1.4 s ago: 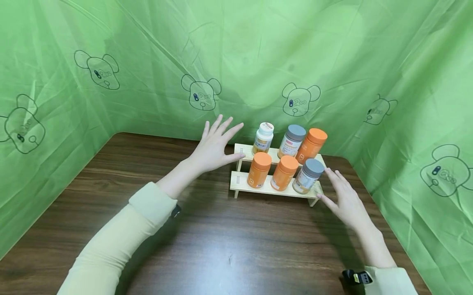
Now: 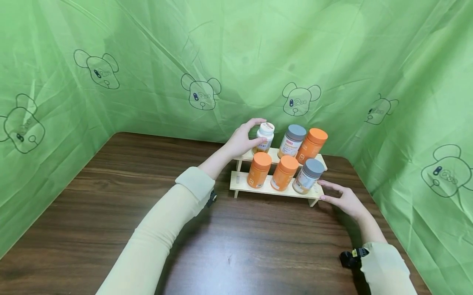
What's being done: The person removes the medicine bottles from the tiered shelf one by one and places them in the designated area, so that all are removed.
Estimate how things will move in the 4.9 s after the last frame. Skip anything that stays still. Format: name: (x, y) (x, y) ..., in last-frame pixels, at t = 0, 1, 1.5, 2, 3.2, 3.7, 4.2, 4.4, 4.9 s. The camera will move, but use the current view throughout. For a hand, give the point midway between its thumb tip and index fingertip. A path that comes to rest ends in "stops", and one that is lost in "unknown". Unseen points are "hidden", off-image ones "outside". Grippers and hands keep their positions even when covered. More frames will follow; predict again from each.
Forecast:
small white medicine bottle with yellow label: (264, 138) (261, 138) (256, 131) (241, 127) (215, 133) (212, 142) (211, 145) stops
left hand: (266, 129) (262, 129) (256, 120) (241, 114) (213, 122) (209, 132) unknown

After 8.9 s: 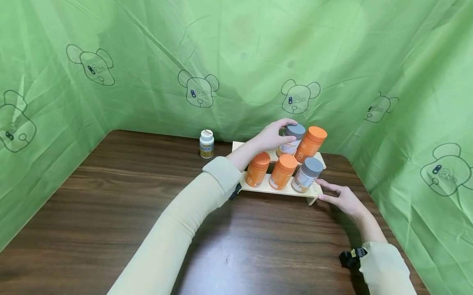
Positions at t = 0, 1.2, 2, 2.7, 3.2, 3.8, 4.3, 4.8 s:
gray-capped medicine bottle with white label: (290, 142) (289, 139) (280, 131) (259, 126) (242, 124) (217, 121) (197, 124) (186, 130)
left hand: (297, 130) (295, 129) (283, 119) (260, 114) (241, 110) (214, 106) (192, 110) (181, 118)

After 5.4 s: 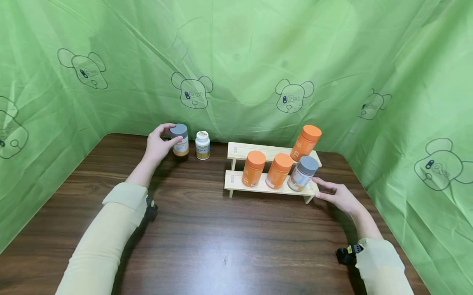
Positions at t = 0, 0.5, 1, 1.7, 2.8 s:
left hand: (176, 130) (177, 133) (177, 134) (177, 123) (209, 105)

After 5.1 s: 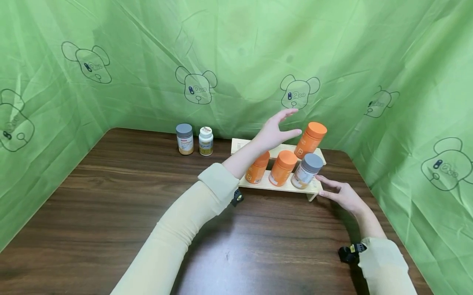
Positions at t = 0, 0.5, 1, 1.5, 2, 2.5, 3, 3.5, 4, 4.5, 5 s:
tall orange medicine bottle: (311, 140) (311, 140) (310, 140) (310, 141) (310, 141) (308, 142) (306, 141) (303, 138) (301, 135) (299, 127) (293, 125)
left hand: (300, 119) (310, 125) (318, 130) (316, 133) (316, 134) (314, 134) (313, 131) (311, 127) (308, 123) (305, 115) (301, 112)

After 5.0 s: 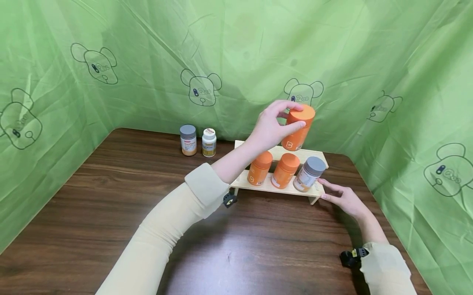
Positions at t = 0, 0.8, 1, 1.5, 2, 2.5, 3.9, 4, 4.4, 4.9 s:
tall orange medicine bottle: (297, 128) (278, 132) (270, 134) (247, 132) (222, 136) (198, 136) (160, 132) (162, 133) (167, 137) (170, 138)
left hand: (304, 115) (284, 120) (275, 121) (246, 120) (217, 125) (192, 126) (154, 122) (156, 123) (163, 126) (166, 128)

